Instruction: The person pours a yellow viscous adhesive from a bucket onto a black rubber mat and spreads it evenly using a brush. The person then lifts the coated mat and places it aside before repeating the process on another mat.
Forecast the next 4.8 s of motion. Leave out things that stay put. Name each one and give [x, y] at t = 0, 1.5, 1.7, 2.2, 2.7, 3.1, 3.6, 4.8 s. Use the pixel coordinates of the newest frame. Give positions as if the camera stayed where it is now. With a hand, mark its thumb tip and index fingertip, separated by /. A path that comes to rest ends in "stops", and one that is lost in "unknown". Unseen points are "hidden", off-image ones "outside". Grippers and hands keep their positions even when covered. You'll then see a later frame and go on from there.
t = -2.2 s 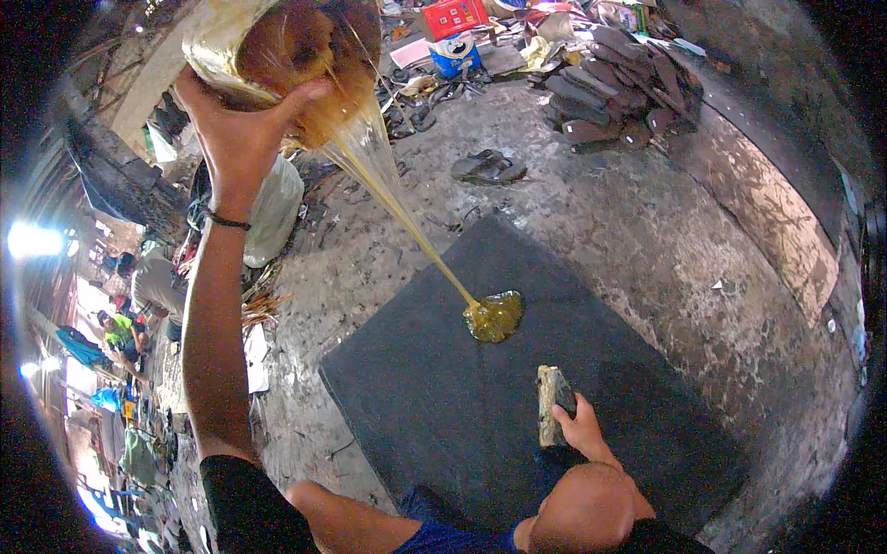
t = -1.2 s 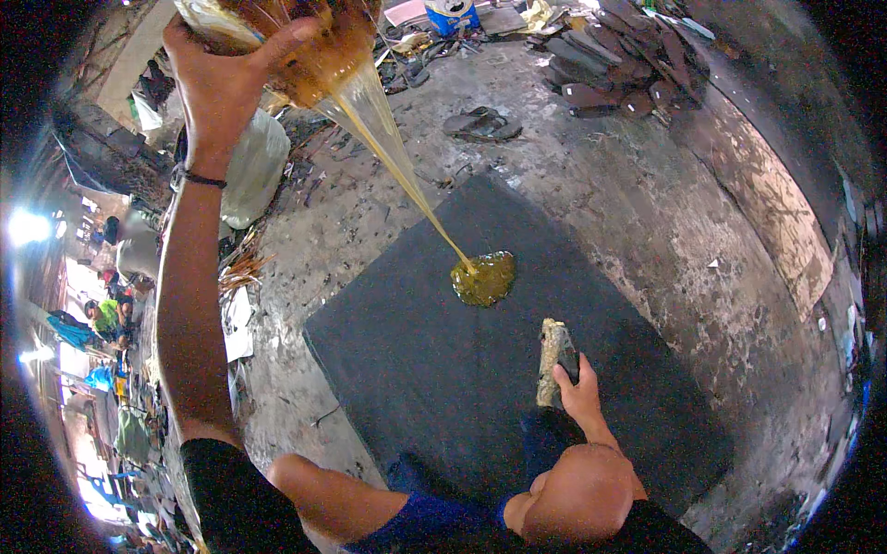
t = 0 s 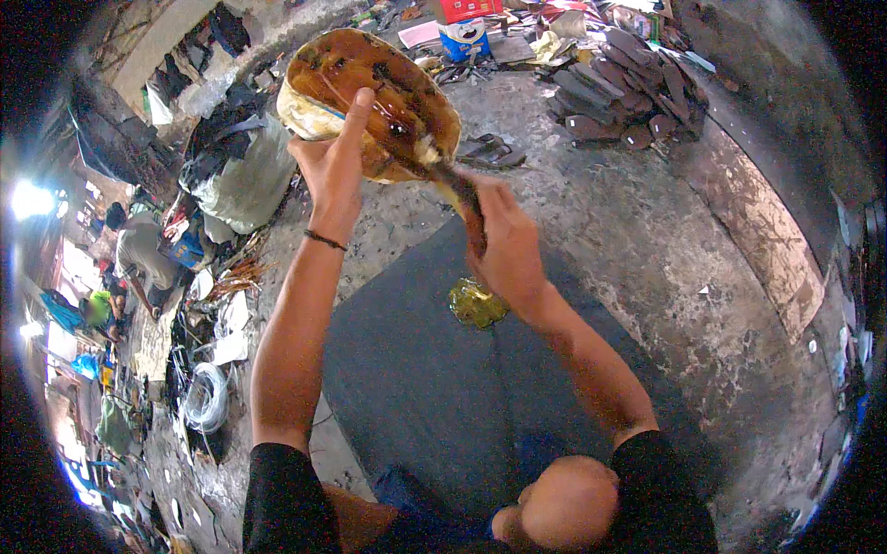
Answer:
glue-stained white bucket: [369, 107] [286, 486] stops
wide glue brush: [460, 198] [526, 331] [602, 374] [684, 344] [600, 348] [549, 275] [510, 226] [425, 249]
left hand: [368, 100]/[347, 107] [282, 488]/[275, 486] [263, 462]/[258, 458] [314, 331]/[314, 324] [372, 322]/[362, 308] stops
right hand: [478, 209]/[469, 176] [546, 328]/[525, 329] [618, 381]/[597, 376] [697, 341]/[718, 339] [605, 336]/[622, 334] [548, 269]/[560, 274] [506, 218]/[519, 221] [428, 252]/[438, 251]

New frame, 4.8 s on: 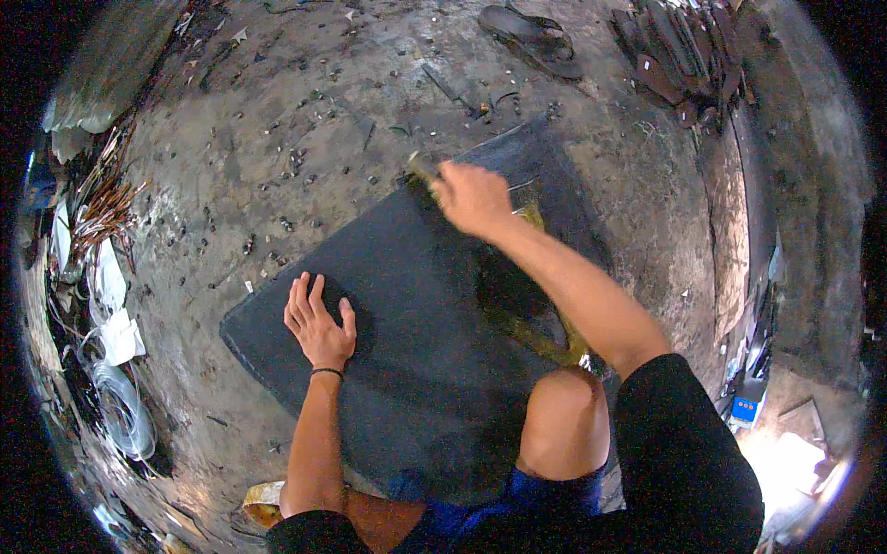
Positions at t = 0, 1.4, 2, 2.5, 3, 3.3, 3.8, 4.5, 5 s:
wide glue brush: [427, 177] [594, 323] [420, 198] [534, 296] [411, 221] [311, 262] [229, 318] [480, 278] [534, 261]
left hand: [341, 302]/[318, 279] [332, 297]/[312, 275] [332, 303]/[314, 287] [323, 303]/[317, 292] [307, 405]/[287, 388] [340, 426]/[306, 414] [358, 426]/[314, 418] [351, 425]/[309, 417] [364, 437]/[332, 433]
right hand: [436, 187]/[449, 183] [596, 324]/[605, 318] [427, 212]/[429, 198] [551, 306]/[528, 299] [408, 220]/[425, 211] [314, 271]/[325, 259] [237, 329]/[237, 318] [506, 279]/[479, 265] [533, 255]/[539, 236]

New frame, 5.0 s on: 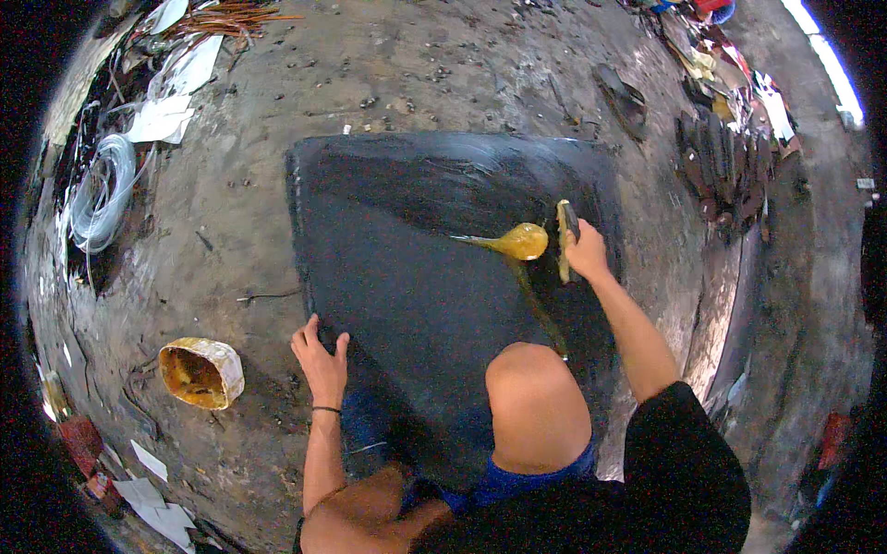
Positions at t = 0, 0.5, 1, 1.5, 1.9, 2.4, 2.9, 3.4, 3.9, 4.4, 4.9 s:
wide glue brush: [567, 238] [347, 176] [302, 221] [546, 302] [586, 370] [550, 324] [314, 275] [377, 321] [578, 385] [575, 439] [501, 371]
left hand: [342, 338]/[313, 317] [345, 352]/[329, 341] [352, 370]/[334, 362] [339, 373]/[316, 366] [327, 376]/[305, 356] [349, 399]/[323, 386] [361, 413]/[349, 401] [365, 452]/[348, 440] [362, 474]/[360, 471] [295, 499]/[284, 493] [385, 473]/[356, 461]
right hand: [569, 231]/[577, 221] [347, 182]/[352, 168] [325, 217]/[298, 220] [564, 315]/[540, 313] [582, 389]/[578, 372] [549, 323]/[553, 319] [336, 284]/[323, 274] [398, 311]/[375, 316] [594, 394]/[573, 391] [580, 445]/[587, 432] [503, 367]/[510, 355]

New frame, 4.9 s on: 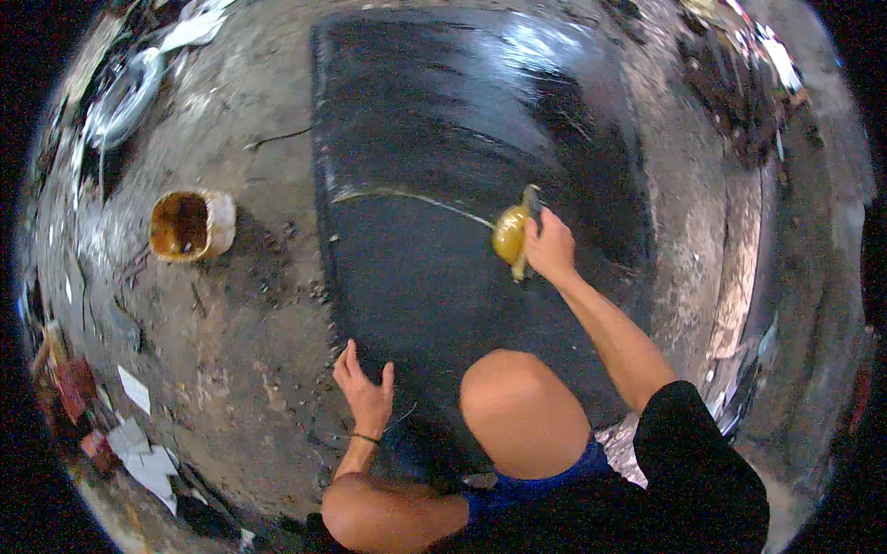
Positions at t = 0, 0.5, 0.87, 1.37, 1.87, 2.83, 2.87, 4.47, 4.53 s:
wide glue brush: [528, 229] [354, 329] [405, 243] [601, 350] [620, 410] [628, 340] [632, 330] [596, 328] [600, 345]
left hand: [387, 367]/[351, 342] [374, 379]/[364, 373] [380, 405]/[365, 392] [390, 415]/[388, 407] [332, 354]/[337, 340] [376, 359]/[394, 334] [377, 358]/[395, 334] [379, 375]/[400, 351] [380, 374]/[402, 350]
right hand: [530, 219]/[536, 211] [380, 323]/[356, 331] [425, 244]/[400, 248] [611, 365]/[591, 357] [621, 421]/[625, 407] [625, 342]/[625, 348] [627, 331]/[627, 337] [603, 321]/[588, 310] [614, 351]/[600, 341]

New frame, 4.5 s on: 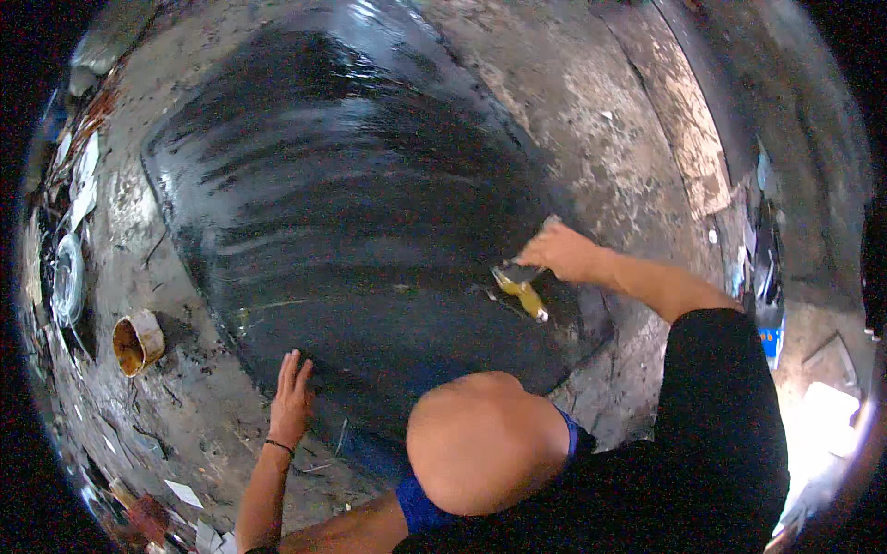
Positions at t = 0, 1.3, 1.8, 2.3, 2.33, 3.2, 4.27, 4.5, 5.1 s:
wide glue brush: [524, 263] [580, 341] [572, 342] [568, 305] [566, 294] [524, 147] [213, 263] [187, 191] [493, 172]
black rubber mat: [367, 222] [367, 222] [367, 222] [360, 185] [354, 174] [333, 133] [319, 116] [312, 119] [325, 129]
left hand: [306, 391]/[309, 362] [319, 414]/[299, 408] [342, 423]/[329, 425] [326, 400]/[311, 397] [311, 392]/[297, 390] [272, 342]/[249, 338] [284, 332]/[264, 326] [280, 336]/[259, 331] [273, 340]/[252, 334]
right hand: [545, 262]/[520, 259] [591, 339]/[589, 333] [591, 345]/[587, 340] [576, 307]/[574, 299] [571, 297]/[569, 286] [518, 144]/[527, 135] [232, 235]/[216, 254] [200, 193]/[187, 204] [521, 175]/[488, 180]

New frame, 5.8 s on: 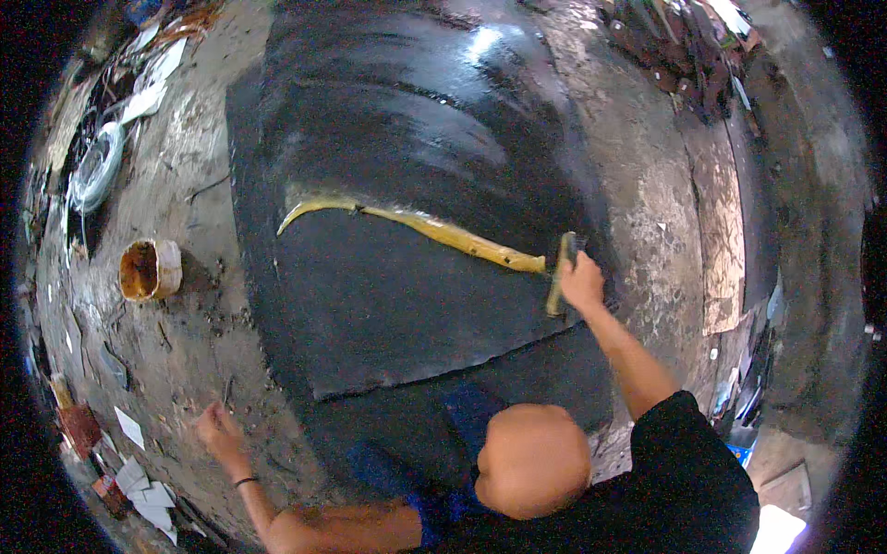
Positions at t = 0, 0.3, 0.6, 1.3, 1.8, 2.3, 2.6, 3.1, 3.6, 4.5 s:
wide glue brush: [563, 271] [390, 187] [274, 224] [473, 252] [628, 281] [474, 243] [291, 235] [327, 274] [409, 263] [559, 310]
black rubber mat: [423, 152] [423, 152] [414, 146] [417, 162] [435, 161] [411, 137] [399, 138] [381, 157] stops
left hand: [230, 408]/[225, 404] [336, 380]/[318, 370] [344, 379]/[338, 375] [373, 391]/[376, 395] [412, 357]/[416, 361] [368, 341]/[371, 350] [362, 342]/[367, 351] [372, 371]/[374, 360] [310, 406]/[308, 396] [293, 420]/[297, 414]
right hand: [566, 259]/[576, 254] [386, 181]/[393, 174] [304, 229]/[288, 228] [497, 252]/[468, 258] [629, 283]/[629, 267] [474, 231]/[485, 229] [317, 243]/[311, 234] [355, 254]/[329, 266] [417, 267]/[410, 249] [574, 313]/[551, 315]

